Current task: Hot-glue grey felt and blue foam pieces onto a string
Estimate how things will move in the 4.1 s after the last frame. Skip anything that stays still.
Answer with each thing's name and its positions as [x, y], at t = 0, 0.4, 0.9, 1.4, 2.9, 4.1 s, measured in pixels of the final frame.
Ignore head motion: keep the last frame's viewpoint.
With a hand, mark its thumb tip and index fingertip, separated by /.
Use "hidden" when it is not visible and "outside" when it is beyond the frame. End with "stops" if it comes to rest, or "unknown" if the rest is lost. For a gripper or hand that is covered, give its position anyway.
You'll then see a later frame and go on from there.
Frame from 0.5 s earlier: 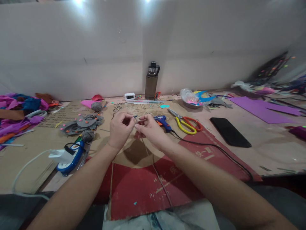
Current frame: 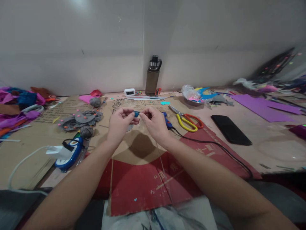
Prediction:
small blue foam piece: [136, 114] [139, 115] [138, 116] [139, 117] [143, 120] [140, 120]
thin grey string: [161, 164] [163, 164] [163, 164] [163, 165] [167, 166] [166, 166]
left hand: [137, 113]/[134, 112] [140, 115]/[138, 114] [139, 113]/[137, 116] [139, 114]/[137, 116] [142, 116]/[145, 121] [139, 118]/[139, 120]
right hand: [142, 113]/[142, 116] [144, 113]/[144, 117] [142, 114]/[144, 119] [142, 114]/[145, 119] [147, 118]/[147, 120] [144, 118]/[145, 123]

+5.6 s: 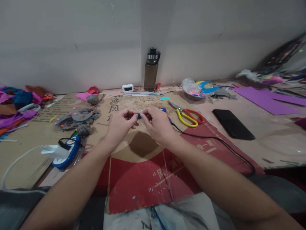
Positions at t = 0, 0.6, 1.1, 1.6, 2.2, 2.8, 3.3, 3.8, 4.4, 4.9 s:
blue hot glue gun: [164, 112] [164, 112] [158, 113] [156, 96] [148, 105] [147, 106] [145, 108] [153, 102] [164, 124] [164, 124]
small blue foam piece: [139, 116] [136, 114] [130, 109] [127, 107] [125, 106] [126, 106] [126, 106] [125, 107] [129, 111] [131, 109]
thin grey string: [165, 165] [163, 164] [152, 159] [150, 155] [147, 152] [148, 152] [147, 153] [147, 154] [152, 161] [158, 161]
left hand: [140, 115]/[138, 117] [138, 113]/[136, 115] [131, 107]/[128, 109] [127, 106]/[126, 108] [124, 105]/[124, 107] [125, 105]/[125, 107] [124, 105]/[125, 108] [124, 105]/[123, 107] [126, 110]/[128, 109] [131, 107]/[132, 106]
right hand: [142, 114]/[142, 119] [138, 119]/[138, 122] [162, 116]/[165, 117] [156, 111]/[156, 101] [150, 117]/[146, 108] [150, 118]/[145, 107] [149, 119]/[145, 111] [154, 115]/[153, 107] [128, 116]/[135, 108] [134, 108]/[134, 110]

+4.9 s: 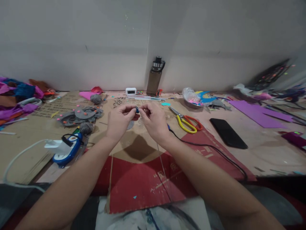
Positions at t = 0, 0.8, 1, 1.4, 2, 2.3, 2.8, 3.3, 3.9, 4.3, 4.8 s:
blue hot glue gun: [168, 127] [168, 127] [168, 127] [168, 127] [168, 127] [168, 127] [168, 127] [168, 127] [157, 115] [153, 107] [149, 110]
small blue foam piece: [137, 111] [137, 112] [137, 112] [136, 112] [141, 112] [143, 115] [138, 113] [131, 108] stops
thin grey string: [161, 162] [161, 162] [161, 162] [160, 162] [163, 161] [165, 162] [163, 162] [152, 159] [150, 157] stops
left hand: [137, 109]/[137, 108] [139, 110]/[139, 111] [138, 110]/[138, 111] [137, 110]/[136, 112] [139, 108]/[140, 112] [144, 114]/[144, 112] [137, 111]/[136, 113] [130, 107]/[128, 108] [130, 107]/[128, 110] stops
right hand: [140, 110]/[140, 112] [140, 110]/[140, 115] [139, 110]/[140, 116] [138, 110]/[139, 117] [144, 109]/[145, 113] [145, 112]/[146, 115] [144, 114]/[142, 115] [153, 112]/[152, 117] [159, 122]/[159, 121] [153, 120]/[150, 115] [151, 122]/[148, 117]

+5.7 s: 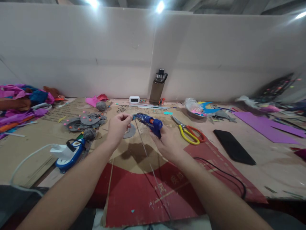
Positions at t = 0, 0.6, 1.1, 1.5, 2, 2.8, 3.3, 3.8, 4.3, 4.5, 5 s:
blue hot glue gun: [150, 122] [151, 122] [151, 122] [153, 121] [161, 117] [173, 130] stops
small blue foam piece: [133, 118] [134, 117] [134, 116] [134, 116] [134, 115] [139, 119] [143, 122] [144, 122] [146, 123] [147, 126] [144, 125]
thin grey string: [151, 166] [151, 167] [151, 167] [150, 167] [150, 166] [158, 174] [164, 174] [164, 175] [166, 175] stops
left hand: [133, 116]/[132, 119] [134, 116]/[132, 120] [133, 116]/[132, 118] [133, 115]/[131, 118] [132, 115]/[130, 118] [136, 119]/[136, 120] [140, 120]/[139, 122] [142, 122]/[141, 124] [142, 119]/[144, 122] [145, 125]/[146, 122] [142, 123]/[142, 126]
right hand: [152, 132]/[149, 124] [151, 132]/[148, 124] [153, 132]/[149, 124] [153, 131]/[150, 124] [157, 127]/[158, 123] [142, 121]/[144, 122] [147, 120]/[148, 124] [148, 120]/[146, 121] [151, 121]/[150, 124] [151, 123]/[149, 126] [147, 126]/[148, 121]

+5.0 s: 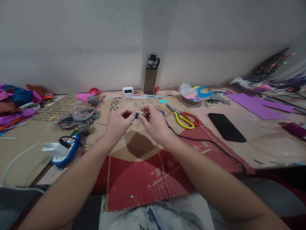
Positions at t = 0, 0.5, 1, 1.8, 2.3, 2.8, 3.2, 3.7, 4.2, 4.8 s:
blue hot glue gun: [163, 114] [163, 114] [163, 114] [163, 114] [153, 119] [155, 103] [148, 108] [145, 113] [146, 113] [144, 115]
small blue foam piece: [137, 115] [140, 117] [140, 118] [123, 108] [123, 106] [123, 107] [126, 109] [128, 110] stops
thin grey string: [161, 162] [163, 163] [163, 163] [148, 156] [146, 155] [143, 153] [147, 153] stops
left hand: [135, 114]/[135, 117] [139, 113]/[139, 118] [138, 118]/[140, 120] [121, 108]/[122, 110] [121, 106]/[121, 107] [123, 107]/[121, 109] [125, 109]/[124, 110] [127, 110]/[125, 112] stops
right hand: [140, 116]/[141, 111] [143, 114]/[142, 117] [141, 116]/[141, 118] unknown

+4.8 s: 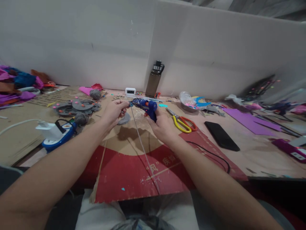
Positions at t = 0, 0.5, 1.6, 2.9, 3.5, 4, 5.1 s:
blue hot glue gun: [146, 106] [146, 106] [165, 119] stops
small blue foam piece: [131, 103] [130, 103] [135, 104] [138, 108] stops
thin grey string: [144, 150] [143, 150] [146, 151] [155, 156] stops
left hand: [130, 103]/[127, 106] [130, 103]/[127, 106] [132, 104]/[133, 104] [139, 107]/[138, 109] stops
right hand: [148, 117]/[145, 109] [148, 118]/[145, 112] [133, 107]/[139, 103] [140, 105]/[140, 110] [140, 105]/[141, 113] [141, 106]/[140, 111] [141, 110]/[142, 113]

